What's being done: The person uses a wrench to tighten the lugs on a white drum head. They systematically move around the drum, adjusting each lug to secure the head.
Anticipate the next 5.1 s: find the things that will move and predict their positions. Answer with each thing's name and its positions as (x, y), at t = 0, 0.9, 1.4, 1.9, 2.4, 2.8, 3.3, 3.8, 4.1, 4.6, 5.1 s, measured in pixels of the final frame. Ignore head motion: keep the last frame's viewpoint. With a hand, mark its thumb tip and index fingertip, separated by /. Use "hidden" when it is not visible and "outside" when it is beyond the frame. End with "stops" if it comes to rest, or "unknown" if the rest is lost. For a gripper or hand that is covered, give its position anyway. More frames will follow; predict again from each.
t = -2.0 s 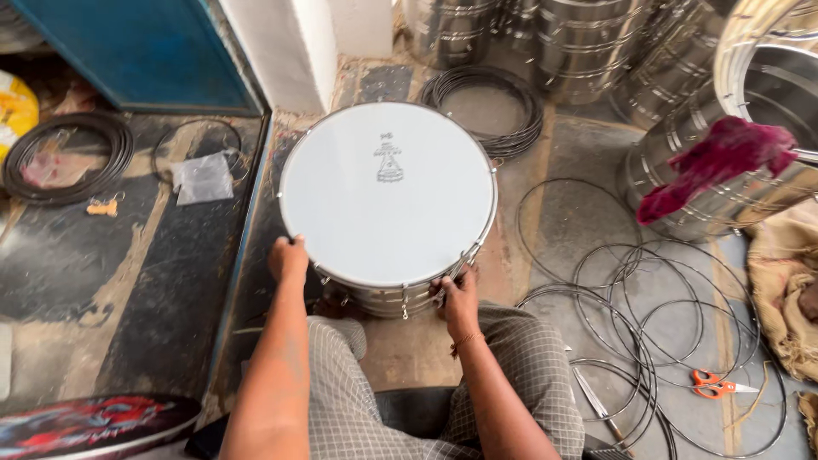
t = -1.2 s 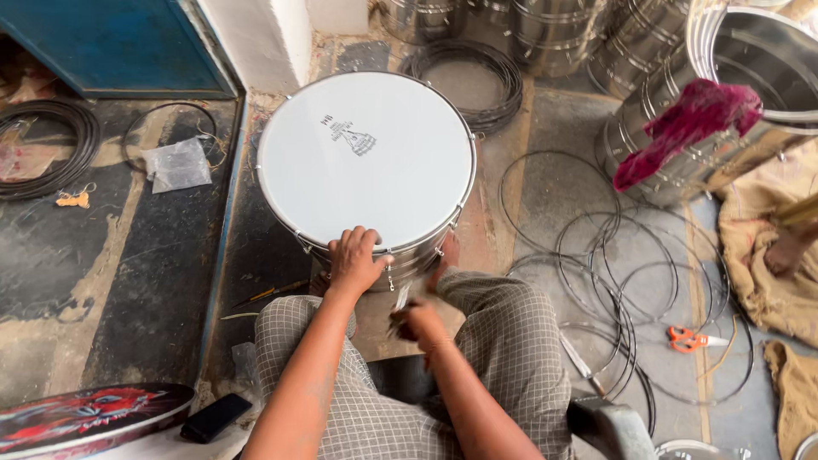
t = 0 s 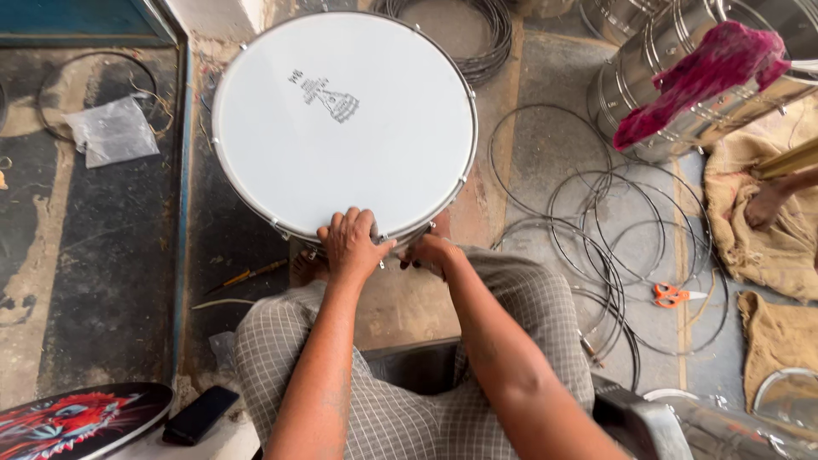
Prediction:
small silver wrench: (401, 253) (401, 263) (376, 283) (400, 265) (379, 279) (387, 277) (398, 275) (405, 260) (409, 252) (409, 258) (409, 264)
right hand: (401, 257)/(404, 265) (402, 266)/(398, 271) (370, 291)/(372, 289) (402, 263)/(400, 269) (377, 288)/(378, 286) (364, 263)/(360, 262) (394, 287)/(395, 283) (368, 264)/(362, 258) (414, 255)/(414, 260) (358, 264)/(355, 261) (410, 269)/(410, 278)

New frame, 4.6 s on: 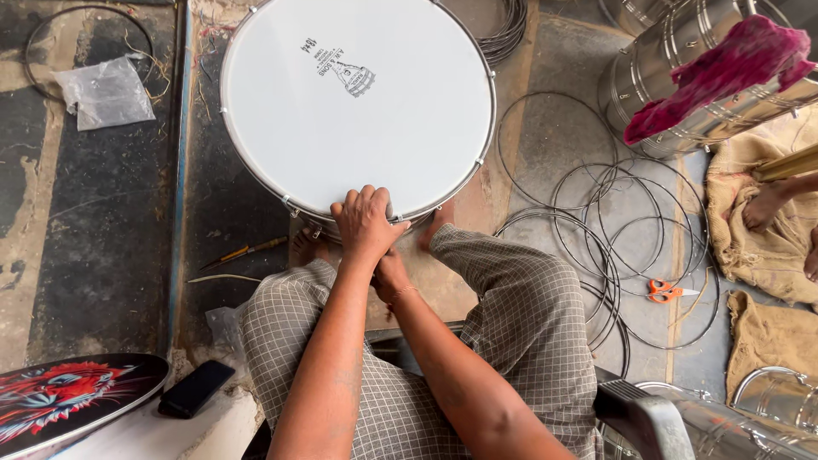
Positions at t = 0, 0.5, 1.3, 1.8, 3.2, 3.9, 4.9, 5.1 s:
steel drum with white head: (358, 109) (357, 110) (357, 113) (365, 112) (374, 126) (372, 119) stops
small silver wrench: (418, 244) (417, 250) (412, 247) (466, 216) (392, 280) (381, 262) (383, 258) (397, 248)
left hand: (406, 227)/(384, 209) (409, 226)/(387, 208) (408, 234)/(387, 216) (286, 160)/(256, 155) (397, 248)/(379, 228) stops
right hand: (366, 249)/(364, 245) (419, 256)/(418, 264) (411, 252)/(414, 264) (451, 222)/(453, 230) (386, 292)/(388, 290) (380, 277)/(378, 270) (387, 263)/(383, 259) (409, 250)/(406, 251)

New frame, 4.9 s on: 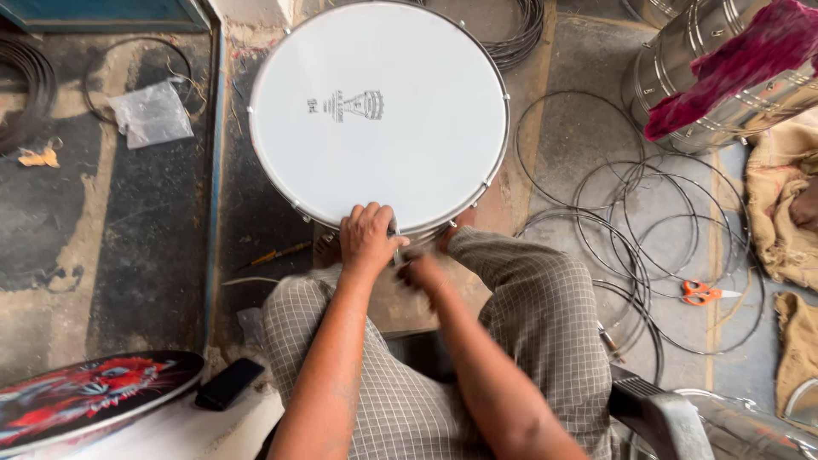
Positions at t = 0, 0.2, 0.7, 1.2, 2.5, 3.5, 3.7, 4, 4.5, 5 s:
small silver wrench: (399, 259) (413, 249) (403, 257) (393, 266) hidden hidden (411, 256) (397, 269) stops
right hand: (403, 263)/(400, 260) (424, 251)/(422, 252) (371, 255)/(369, 253) (382, 273)/(386, 270) (367, 254)/(366, 251) (378, 266)/(374, 260) (413, 264)/(409, 265) (394, 285)/(396, 278) (382, 261)/(378, 260) (391, 279)/(390, 277)

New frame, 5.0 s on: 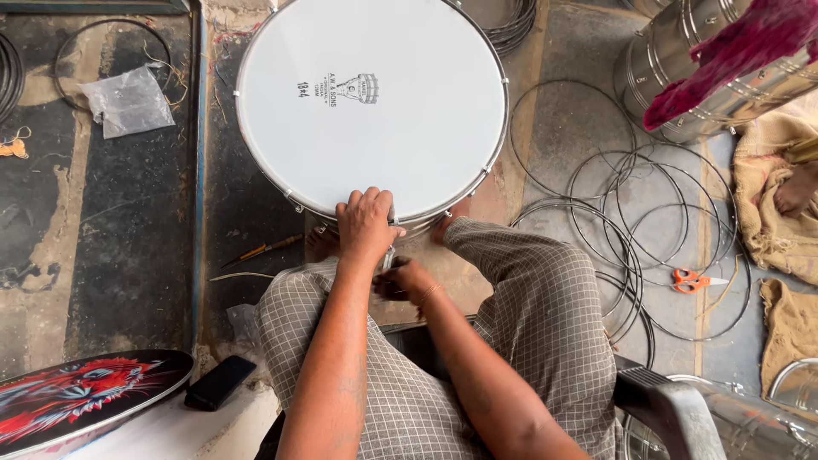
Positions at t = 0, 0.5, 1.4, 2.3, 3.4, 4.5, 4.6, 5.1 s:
small silver wrench: (387, 261) hidden hidden hidden hidden hidden hidden (412, 248)
right hand: (385, 271)/(384, 268) (381, 254)/(377, 253) (374, 255)/(369, 244) (363, 247)/(366, 239) (356, 243)/(354, 238) (363, 249)/(359, 247) (362, 239)/(357, 239) (413, 246)/(415, 257)

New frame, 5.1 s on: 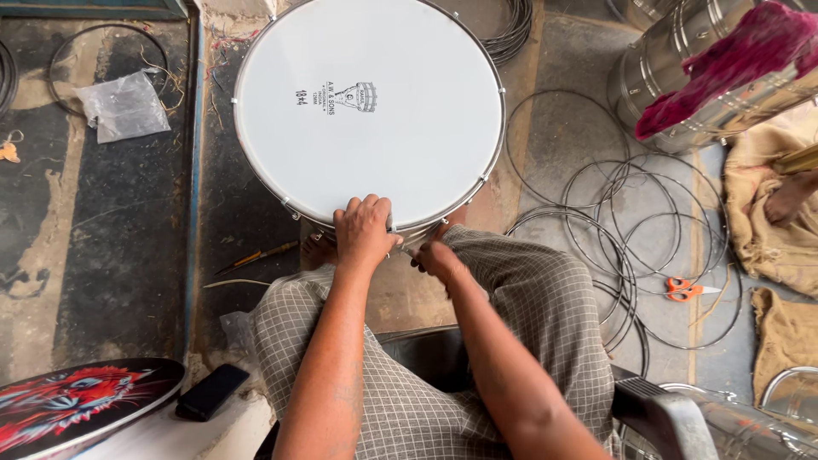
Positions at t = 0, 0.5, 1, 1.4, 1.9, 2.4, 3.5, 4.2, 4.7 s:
small silver wrench: (410, 253) (407, 248) (403, 243) (385, 260) (404, 250) (383, 266) (392, 262) (443, 228) (486, 200)
left hand: (400, 241)/(384, 222) (399, 235)/(385, 218) (400, 234)/(386, 218) (400, 234)/(385, 216) (399, 236)/(385, 218) (400, 236)/(385, 217) (400, 234)/(386, 214) (402, 234)/(388, 213) (398, 219)/(365, 192)
right hand: (410, 251)/(413, 262) (353, 255)/(352, 247) (407, 247)/(413, 260) (371, 269)/(368, 268) (406, 250)/(405, 257) (375, 272)/(372, 270) (388, 274)/(389, 271) (395, 278)/(400, 282) (481, 213)/(486, 211)

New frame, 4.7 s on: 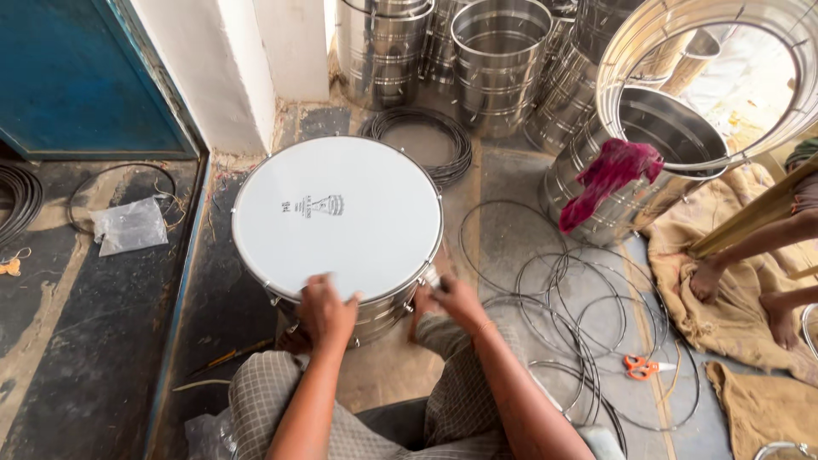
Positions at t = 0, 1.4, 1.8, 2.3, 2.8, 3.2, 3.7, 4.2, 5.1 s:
small silver wrench: (432, 280) (447, 241) (434, 299) (397, 339) (401, 323) (403, 313) (352, 342) (367, 339) hidden
left hand: (359, 296)/(332, 274) (312, 304)/(285, 313) (367, 296)/(360, 280) (390, 312)/(374, 301) (386, 313)/(368, 303) (385, 313)/(369, 304) (364, 312)/(348, 300) stops
right hand: (428, 291)/(434, 290) (428, 255)/(434, 250) (424, 295)/(424, 294) (392, 348)/(393, 346) (351, 338)/(353, 337) (395, 334)/(397, 332) (337, 351)/(341, 342) (368, 346)/(366, 345) (342, 343)/(346, 337)

